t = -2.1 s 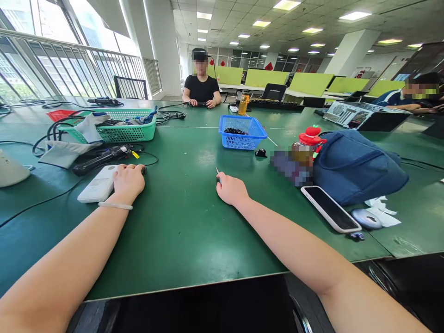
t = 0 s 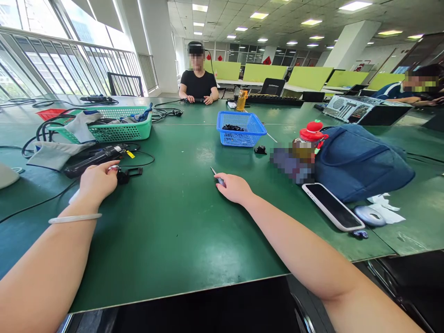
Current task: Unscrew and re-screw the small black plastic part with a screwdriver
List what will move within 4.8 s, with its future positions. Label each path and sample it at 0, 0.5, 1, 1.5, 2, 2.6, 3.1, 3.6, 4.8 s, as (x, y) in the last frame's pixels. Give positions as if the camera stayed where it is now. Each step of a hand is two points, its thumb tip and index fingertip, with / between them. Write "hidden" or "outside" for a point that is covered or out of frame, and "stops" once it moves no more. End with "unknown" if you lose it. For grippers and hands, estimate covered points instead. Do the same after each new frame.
left hand: (114, 168)/(119, 164) (118, 174)/(121, 170) (119, 172)/(118, 172) (117, 172)/(120, 170) (120, 174)/(123, 171) (122, 174)/(125, 173) (125, 174)/(125, 172) (124, 177)/(125, 173) (124, 167)/(123, 168)

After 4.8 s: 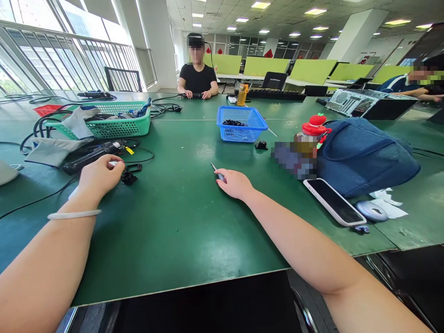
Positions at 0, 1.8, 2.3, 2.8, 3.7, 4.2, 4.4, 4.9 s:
small black plastic part: (130, 173) (131, 173) (132, 172) (139, 169) hidden hidden hidden (139, 176)
left hand: (123, 163)/(122, 164) (131, 167)/(124, 178) (132, 174)/(127, 173) (138, 171)/(139, 165) (130, 172)/(125, 175) (132, 172)/(129, 175) unknown

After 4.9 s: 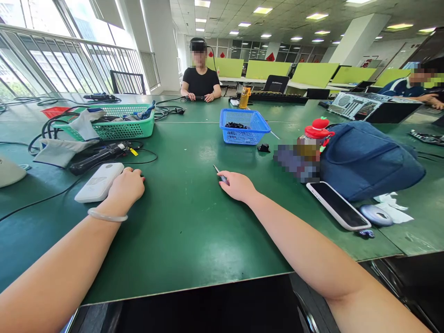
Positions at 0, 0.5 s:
small black plastic part: (143, 178) (184, 185)
left hand: (143, 177)/(141, 176) (183, 188)/(190, 176)

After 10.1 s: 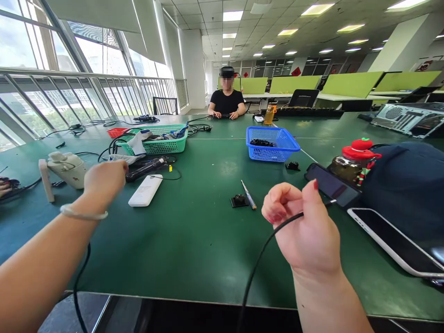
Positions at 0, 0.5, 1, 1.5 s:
black cable: (267, 242) (213, 260) (196, 251) (175, 247)
left hand: (125, 172)/(127, 172) (139, 168)/(132, 170) (140, 176)/(140, 176) (178, 278)/(201, 272)
right hand: (313, 178)/(275, 204) (238, 222)/(231, 256) (228, 226)/(206, 240) (192, 229)/(176, 224)

